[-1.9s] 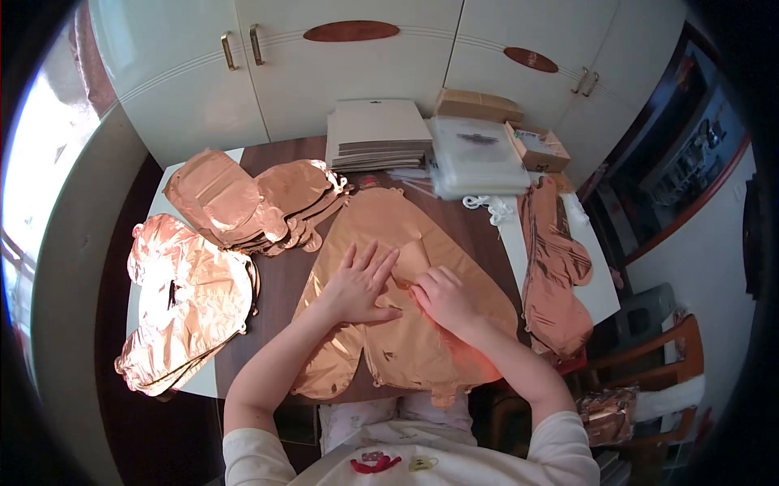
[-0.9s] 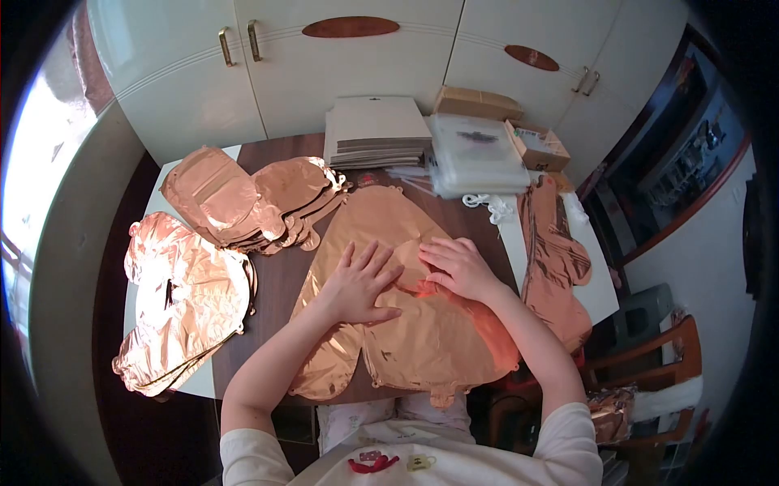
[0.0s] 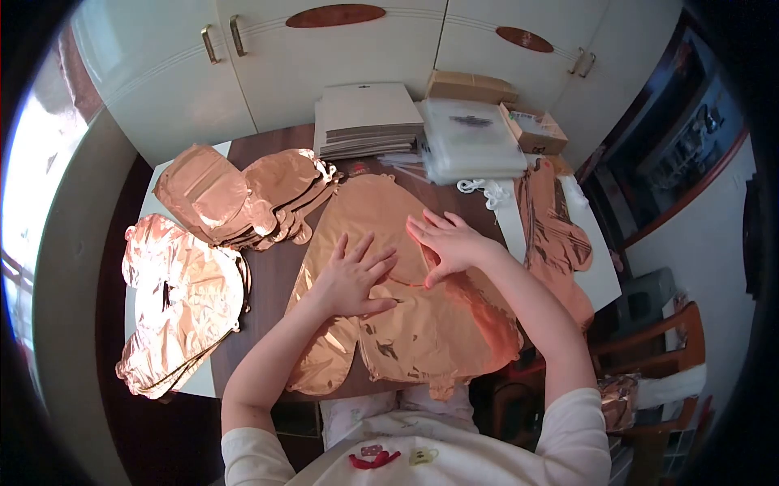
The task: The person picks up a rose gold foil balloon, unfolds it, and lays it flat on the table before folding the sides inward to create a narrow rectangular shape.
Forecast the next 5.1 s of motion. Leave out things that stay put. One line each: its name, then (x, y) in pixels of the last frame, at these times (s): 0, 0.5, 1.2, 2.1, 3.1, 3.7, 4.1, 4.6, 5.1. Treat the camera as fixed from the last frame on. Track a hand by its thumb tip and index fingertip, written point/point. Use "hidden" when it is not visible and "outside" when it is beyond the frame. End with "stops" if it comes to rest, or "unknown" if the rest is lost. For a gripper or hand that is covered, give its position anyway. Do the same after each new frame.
left hand: (392, 305)/(391, 256) (426, 299)/(431, 269) (410, 268)/(412, 228) (404, 314)/(417, 271) (401, 324)/(417, 271) (401, 321)/(417, 271) (394, 320)/(416, 273) (406, 316)/(415, 271) (402, 337)/(418, 270)
right hand: (430, 290)/(410, 222) (431, 292)/(410, 221) (424, 293)/(414, 245) (428, 342)/(426, 291) (491, 376)/(482, 367) (441, 373)/(452, 338) (414, 380)/(406, 357) (410, 386)/(394, 370) (407, 390)/(395, 373)

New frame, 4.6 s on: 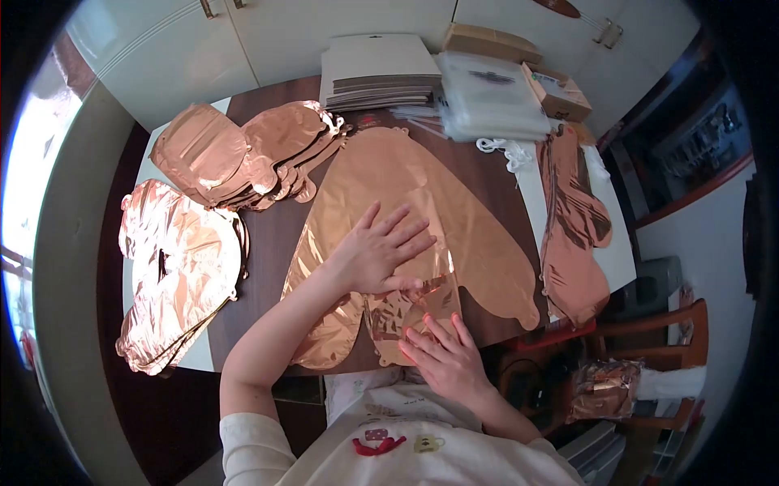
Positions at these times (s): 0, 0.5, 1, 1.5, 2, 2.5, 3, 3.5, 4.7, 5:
left hand: (418, 284)/(430, 234) (412, 307)/(433, 234) unknown
right hand: (419, 361)/(403, 344) (416, 366)/(404, 348) (445, 331)/(445, 301) (443, 348)/(447, 268) (458, 366)/(449, 315) (465, 354)/(453, 350) (456, 334)/(454, 315) (453, 337)/(450, 275) (466, 374)/(462, 361) (472, 310)/(473, 267)

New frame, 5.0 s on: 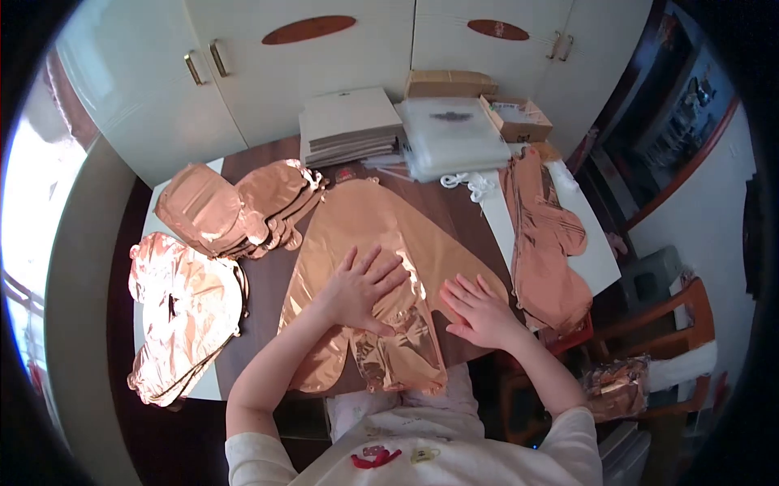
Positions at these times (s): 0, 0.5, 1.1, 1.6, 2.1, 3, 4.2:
large rose gold foil balloon: (377, 289) (385, 298) (386, 297) (393, 299) (392, 300) (390, 300) (391, 293)
right hand: (447, 330)/(444, 291) (465, 346)/(464, 314) (504, 334)/(526, 327) (435, 355)/(437, 330) (431, 357)/(439, 331) (440, 403)/(441, 388) (492, 340)/(513, 319)

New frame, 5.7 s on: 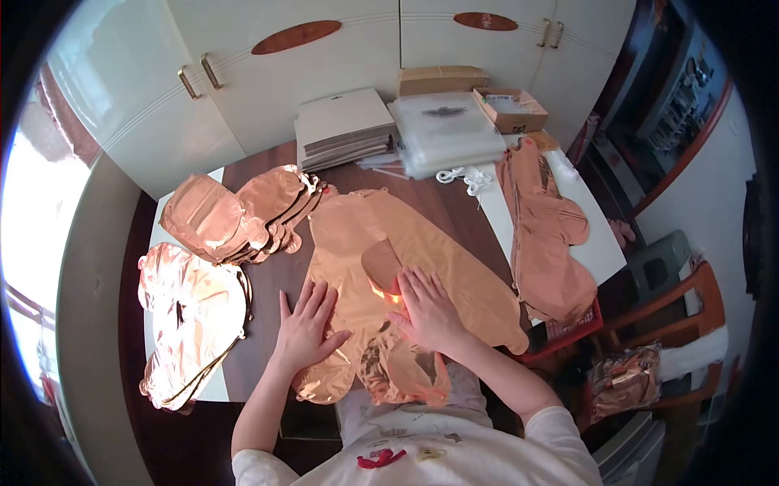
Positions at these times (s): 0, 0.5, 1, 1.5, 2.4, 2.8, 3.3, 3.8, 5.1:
right hand: (390, 316)/(403, 273) (382, 329)/(392, 282) (386, 323)/(391, 284) (384, 322)/(390, 285) (467, 369)/(458, 374) (443, 367)/(438, 384) (438, 379)/(446, 376) (437, 361)/(433, 340) (447, 382)/(438, 381)

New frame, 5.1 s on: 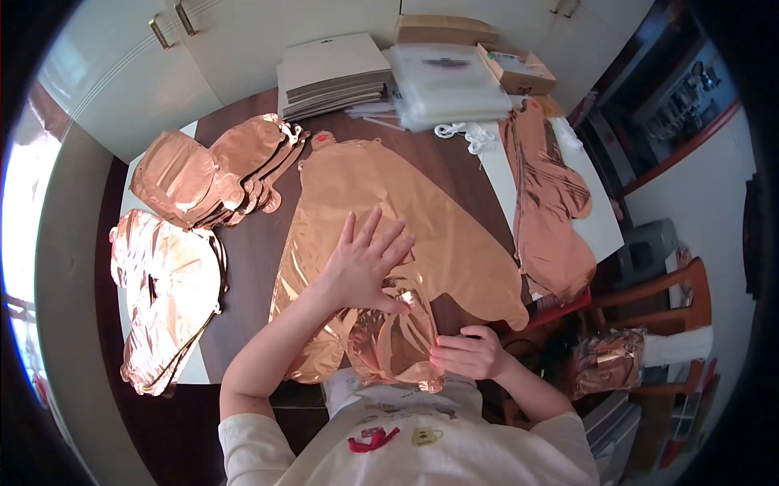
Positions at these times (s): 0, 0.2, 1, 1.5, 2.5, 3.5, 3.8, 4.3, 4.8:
right hand: (445, 361)/(435, 359) (453, 375)/(443, 375) (494, 301)/(519, 291) (488, 298)/(515, 273) (476, 300)/(496, 286) (504, 269)/(512, 260) (418, 317)/(432, 300) (447, 294)/(440, 281) (449, 289)/(429, 285)

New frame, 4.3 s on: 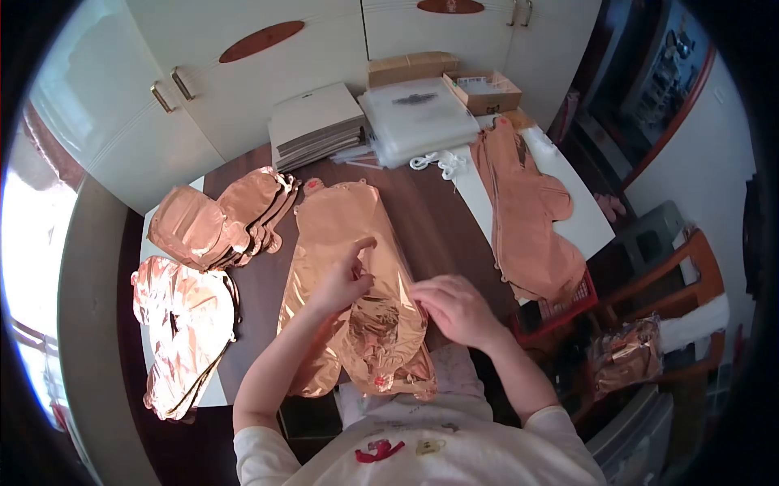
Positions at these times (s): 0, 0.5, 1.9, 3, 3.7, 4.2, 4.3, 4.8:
left hand: (371, 281)/(371, 245) (366, 285)/(374, 263) (365, 288)/(378, 264) (378, 211)/(369, 212) (414, 297)/(412, 265) (407, 262)/(389, 233) (400, 247)/(382, 222) (388, 253)/(368, 191)
right hand: (423, 306)/(414, 294) (432, 303)/(413, 302) (438, 307)/(419, 309) (435, 309)/(425, 310) (434, 311)/(425, 310) (436, 309)/(423, 310) (434, 310)/(423, 309) (439, 314)/(427, 314)

